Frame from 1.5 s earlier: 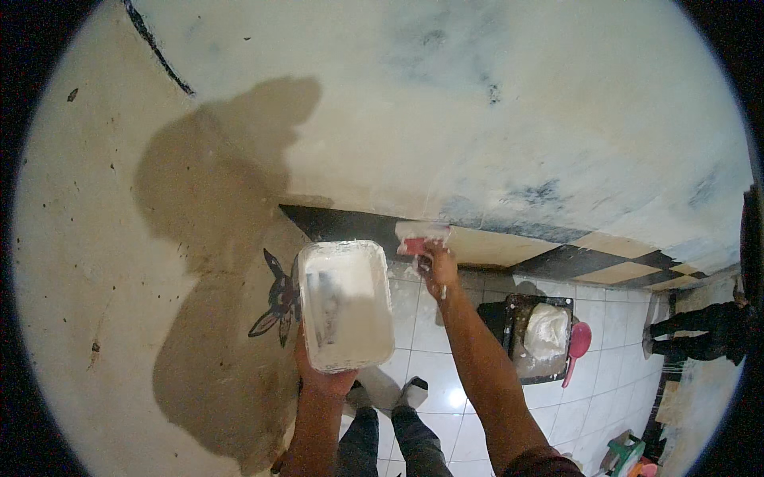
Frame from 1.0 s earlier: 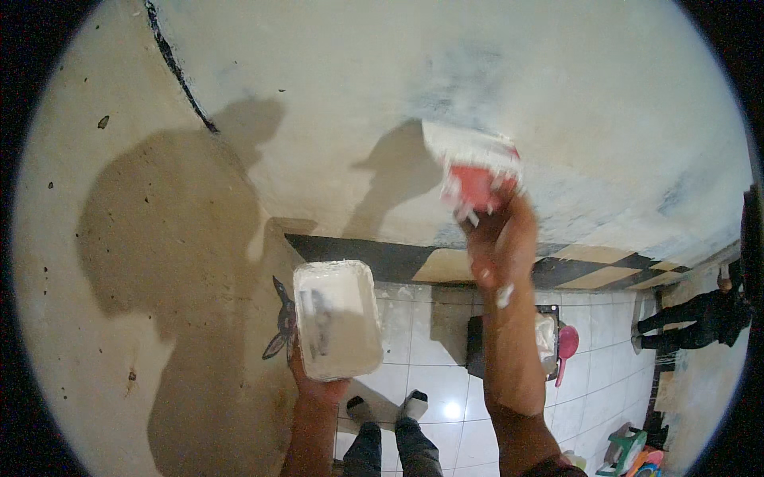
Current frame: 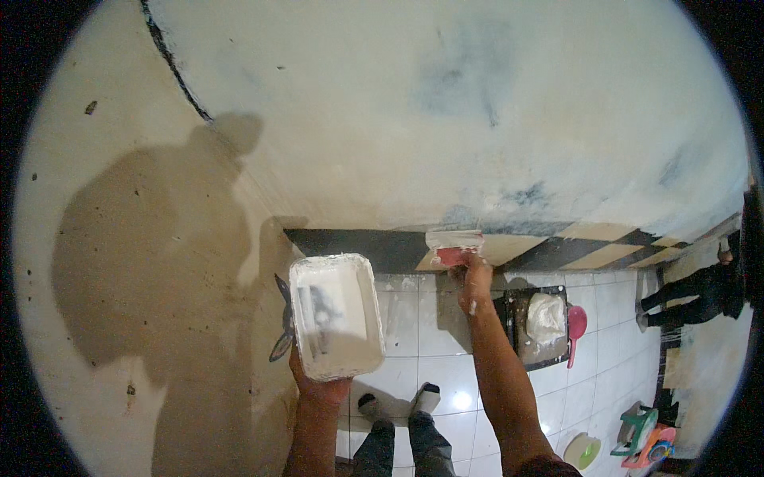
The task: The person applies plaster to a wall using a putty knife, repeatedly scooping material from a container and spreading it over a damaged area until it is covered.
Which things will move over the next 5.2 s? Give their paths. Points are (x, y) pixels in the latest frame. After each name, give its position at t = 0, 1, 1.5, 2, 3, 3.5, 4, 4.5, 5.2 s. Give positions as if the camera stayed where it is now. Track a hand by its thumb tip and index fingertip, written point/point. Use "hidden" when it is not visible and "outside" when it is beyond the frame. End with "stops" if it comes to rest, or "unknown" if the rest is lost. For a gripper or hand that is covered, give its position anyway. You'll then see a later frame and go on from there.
red putty knife: (454, 249) (463, 237) (507, 206) (386, 201) (453, 243) (549, 138) (468, 265) (476, 227) (435, 241)
right hand: (466, 252)/(463, 252) (474, 236)/(469, 240) (529, 210)/(522, 208) (376, 224)/(385, 224) (471, 240)/(462, 242) (588, 153)/(577, 149) (480, 273)/(480, 267) (465, 248)/(470, 246) (426, 256)/(425, 246)

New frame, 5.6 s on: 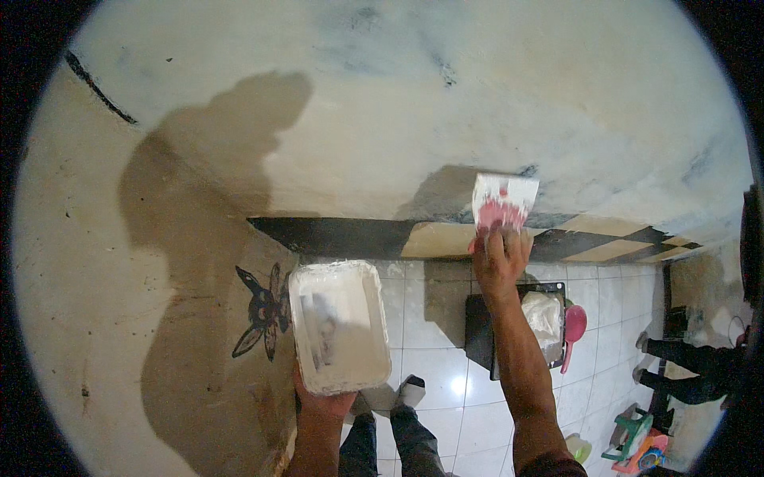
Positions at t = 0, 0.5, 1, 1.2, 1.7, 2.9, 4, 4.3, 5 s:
white rectangular plaster container: (339, 326) (349, 323) (356, 321) (351, 325) (356, 325) (362, 325) (361, 325) (358, 326) (376, 323)
red putty knife: (503, 205) (499, 218) (471, 239) (526, 235) (539, 247) (472, 215) (551, 231) (429, 210) (507, 225)
left hand: (301, 348)/(323, 323) (307, 341)/(330, 319) (314, 343)/(336, 323) (309, 347)/(333, 322) (313, 343)/(339, 321) (320, 346)/(345, 319) (320, 349)/(342, 319) (317, 353)/(338, 318) (335, 345)/(358, 314)
right hand: (478, 234)/(485, 220) (477, 248)/(486, 230) (465, 257)/(469, 244) (509, 245)/(511, 248) (530, 259)/(530, 254) (450, 229)/(469, 217) (540, 241)/(541, 244) (403, 224)/(414, 215) (488, 234)/(491, 232)

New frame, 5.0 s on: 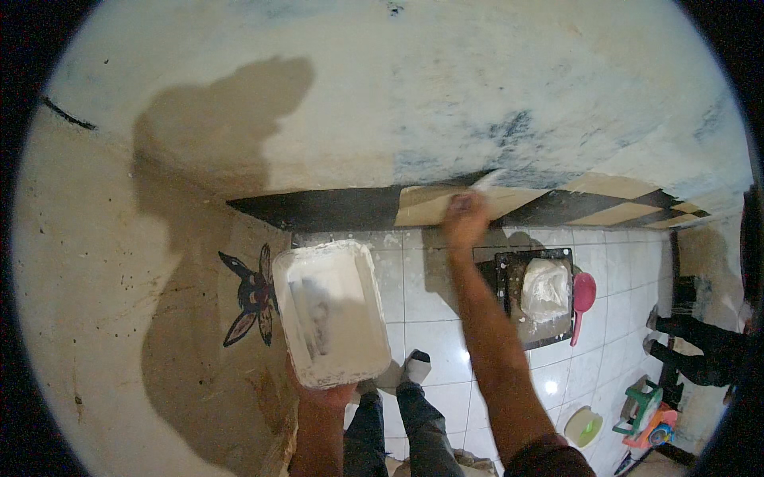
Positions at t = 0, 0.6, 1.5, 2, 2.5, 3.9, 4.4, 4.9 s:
white rectangular plaster container: (332, 314) (350, 307) (372, 301) (374, 298) (357, 305) (319, 310) (340, 310) (360, 314)
red putty knife: (477, 188) (510, 185) (468, 214) (520, 212) (497, 185) (438, 286) (371, 320) (373, 327)
left hand: (291, 341)/(312, 306) (306, 337)/(328, 300) (331, 329)/(351, 294) (327, 327)/(350, 293) (318, 331)/(336, 298) (279, 325)/(301, 303) (294, 320)/(322, 300) (320, 318)/(348, 304)
right hand: (458, 201)/(461, 198) (490, 194)/(497, 193) (472, 233)/(475, 233) (510, 232)/(512, 234) (485, 201)/(489, 204) (454, 304)/(464, 279) (386, 320)/(386, 306) (377, 326)/(377, 311)

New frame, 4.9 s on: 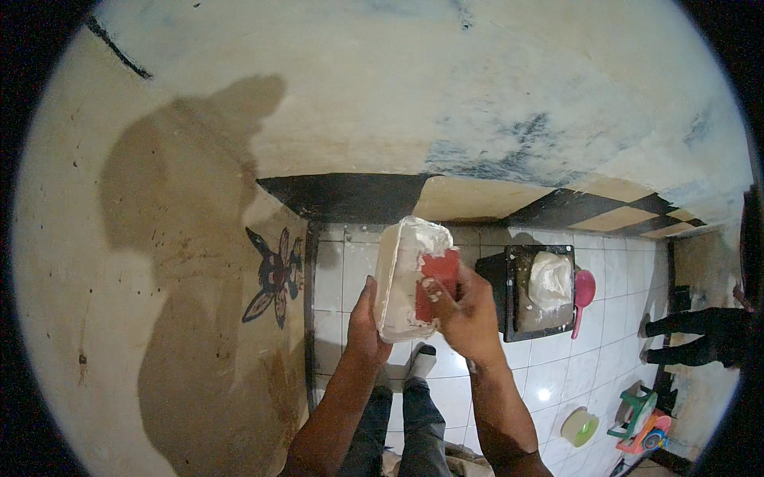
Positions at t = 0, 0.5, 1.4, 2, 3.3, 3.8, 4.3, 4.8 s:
white rectangular plaster container: (406, 279) (421, 267) (409, 285) (402, 290) (386, 300) (411, 287) (439, 273) (455, 269)
red putty knife: (427, 284) (489, 261) (501, 183) (508, 180) (508, 173) (531, 180) (563, 192) (552, 197)
left hand: (368, 280)/(394, 270) (374, 272)/(404, 258) (368, 296)/(395, 280) (356, 305)/(383, 283) (341, 313)/(366, 290) (369, 300)/(393, 275) (397, 282)/(420, 259) (418, 276)/(437, 256)
right hand: (433, 282)/(431, 270) (507, 271)/(505, 254) (507, 179)/(505, 175) (505, 183)/(515, 177) (514, 170)/(511, 164) (535, 179)/(534, 177) (567, 192)/(568, 192) (550, 205)/(554, 199)

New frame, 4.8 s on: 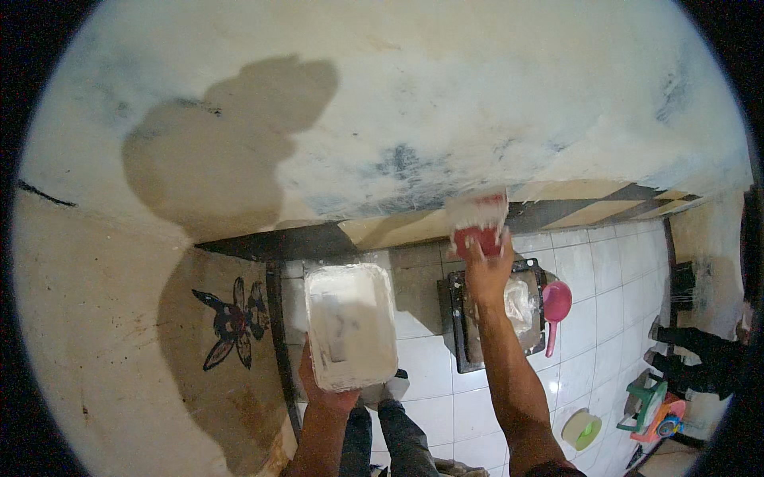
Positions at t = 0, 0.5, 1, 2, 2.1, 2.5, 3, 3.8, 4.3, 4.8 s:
white rectangular plaster container: (351, 327) (323, 330) (309, 341) (301, 355) (300, 355) (306, 352) (286, 351) (235, 353) stops
red putty knife: (477, 224) (383, 215) (519, 210) (376, 216) (365, 228) (347, 214) (514, 204) (487, 214) (275, 267) (307, 222)
left hand: (310, 338)/(331, 316) (282, 353)/(307, 324) (271, 362)/(293, 333) (264, 383)/(285, 354) (262, 382)/(283, 353) (269, 381)/(289, 348) (254, 378)/(273, 348) (209, 371)/(223, 348) (203, 370)/(216, 347) (202, 372)/(218, 346)
right hand: (474, 236)/(482, 226) (366, 234)/(377, 219) (507, 228)/(513, 224) (364, 235)/(371, 230) (359, 254)/(365, 249) (336, 249)/(338, 233) (503, 216)/(507, 219) (467, 221)/(471, 221) (272, 291)/(277, 290) (293, 244)/(289, 237)

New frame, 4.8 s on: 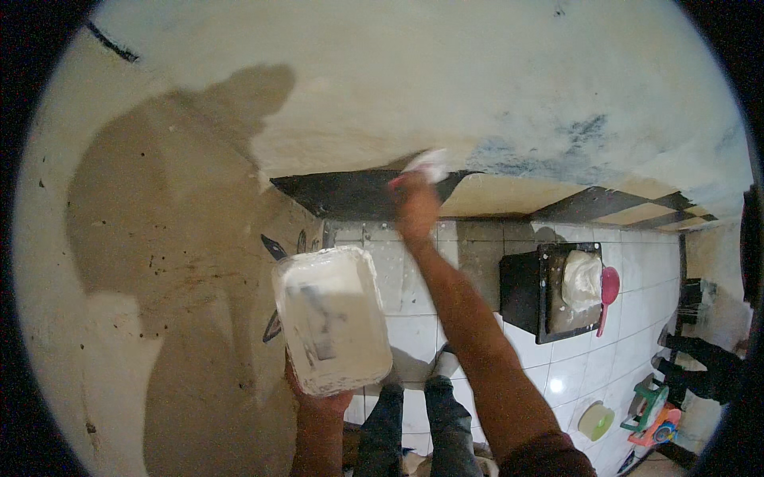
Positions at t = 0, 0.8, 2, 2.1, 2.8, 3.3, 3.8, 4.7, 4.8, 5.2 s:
white rectangular plaster container: (333, 321) (453, 301) hidden hidden (669, 420) (684, 373) hidden hidden hidden hidden
red putty knife: (421, 171) (586, 298) hidden hidden hidden hidden hidden hidden hidden hidden
left hand: (286, 349)/(313, 310) (390, 324)/(426, 296) unknown
right hand: (398, 194)/(396, 184) (595, 321)/(592, 307) unknown

